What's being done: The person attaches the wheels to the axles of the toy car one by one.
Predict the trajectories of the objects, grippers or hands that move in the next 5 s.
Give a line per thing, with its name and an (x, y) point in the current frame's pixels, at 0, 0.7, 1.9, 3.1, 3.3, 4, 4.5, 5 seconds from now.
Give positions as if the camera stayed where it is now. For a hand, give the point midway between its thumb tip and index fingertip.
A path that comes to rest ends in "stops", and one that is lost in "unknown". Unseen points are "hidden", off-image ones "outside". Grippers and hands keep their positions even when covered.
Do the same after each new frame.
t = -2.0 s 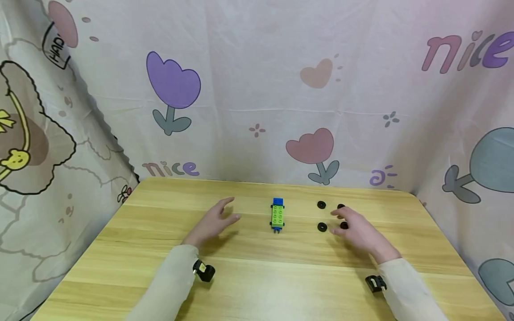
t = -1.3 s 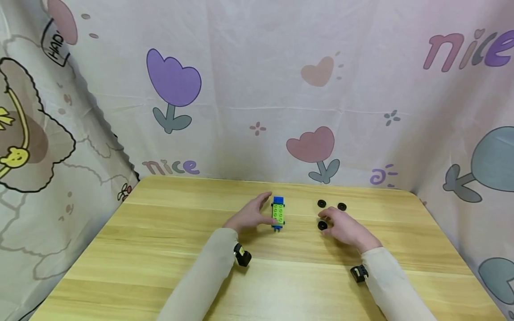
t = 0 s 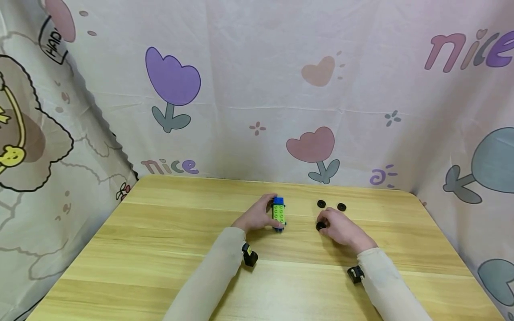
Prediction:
black toy wheel: (320, 226) (318, 221) (308, 220) (294, 225) stops
right hand: (316, 229) (313, 223) (302, 223) (288, 231) stops

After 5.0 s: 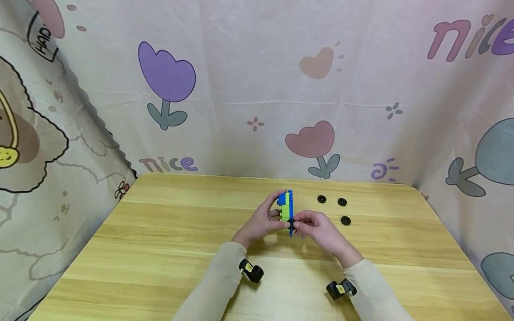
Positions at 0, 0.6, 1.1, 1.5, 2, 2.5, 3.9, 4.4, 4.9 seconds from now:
black toy wheel: (345, 220) (345, 220) (345, 220) (345, 220) (345, 220) (345, 220) (345, 218) (340, 217) (335, 215)
right hand: (289, 225) (288, 225) (289, 225) (302, 223) (328, 222) (341, 218) (340, 221) (336, 219) (331, 218)

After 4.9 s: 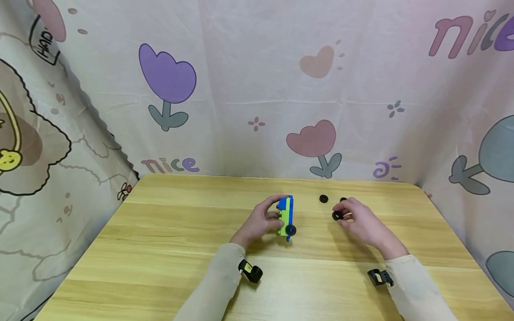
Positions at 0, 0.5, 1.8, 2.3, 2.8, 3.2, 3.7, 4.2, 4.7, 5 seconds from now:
black toy wheel: (337, 215) (331, 212) (308, 209) (299, 207) (295, 207) (294, 208) (292, 209) stops
right hand: (333, 218) (326, 215) (302, 212) (293, 209) (289, 209) stops

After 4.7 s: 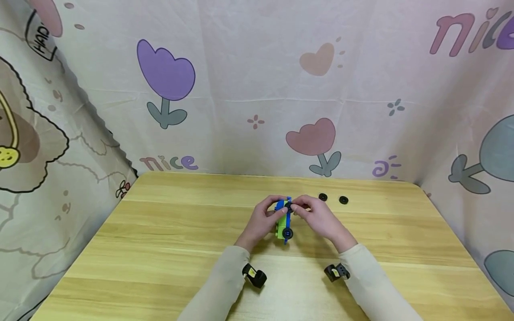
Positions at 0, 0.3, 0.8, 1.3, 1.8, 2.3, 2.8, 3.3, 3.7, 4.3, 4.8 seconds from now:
blue and green toy brick car: (284, 219) (284, 218) (284, 218) (285, 217) (285, 216) (281, 209) (279, 209) (284, 206) (285, 207) (287, 212) (287, 219)
black toy wheel: (288, 234) (287, 233) (288, 233) (290, 231) (289, 229) (291, 220) (292, 213) (296, 203) (297, 200) hidden hidden
black toy wheel: (289, 207) (288, 205) (289, 205) (289, 204) (288, 202) (282, 195) (278, 192) (275, 191) (275, 196) hidden hidden
left hand: (282, 204) (281, 204) (283, 203) (282, 206) (280, 205) (274, 200) (269, 197) (267, 196) (273, 202) (279, 213) (283, 213)
right hand: (287, 207) (285, 206) (286, 206) (288, 204) (288, 209) (285, 219) (286, 220) (295, 208) (299, 206) stops

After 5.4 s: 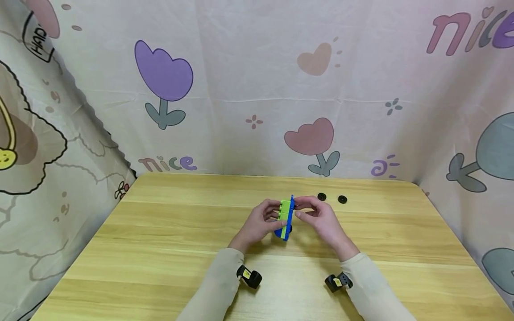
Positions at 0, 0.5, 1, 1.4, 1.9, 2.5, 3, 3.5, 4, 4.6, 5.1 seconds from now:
black toy wheel: (321, 196) (321, 196) (321, 196) (321, 196) (321, 196) (322, 196) (323, 196) (319, 199) (313, 203) (310, 205) (307, 209)
right hand: (291, 208) (287, 208) (295, 205) (317, 201) (321, 196) (318, 198) (319, 198) (315, 200) (309, 205) (305, 208) (301, 210)

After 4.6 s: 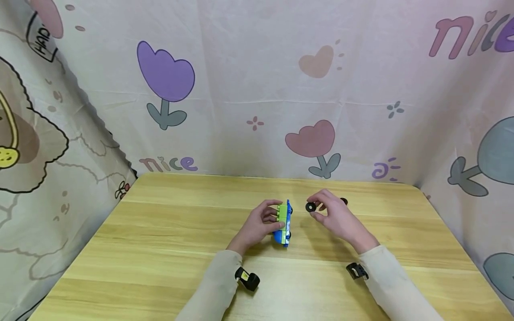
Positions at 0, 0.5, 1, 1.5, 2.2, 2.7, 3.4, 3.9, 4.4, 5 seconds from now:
black toy wheel: (311, 207) (307, 210) (299, 211) (294, 211) (291, 212) (291, 213) (290, 212) (288, 213) stops
right hand: (305, 210) (302, 212) (293, 213) (287, 215) (285, 215) (286, 216) (284, 216) (285, 211) stops

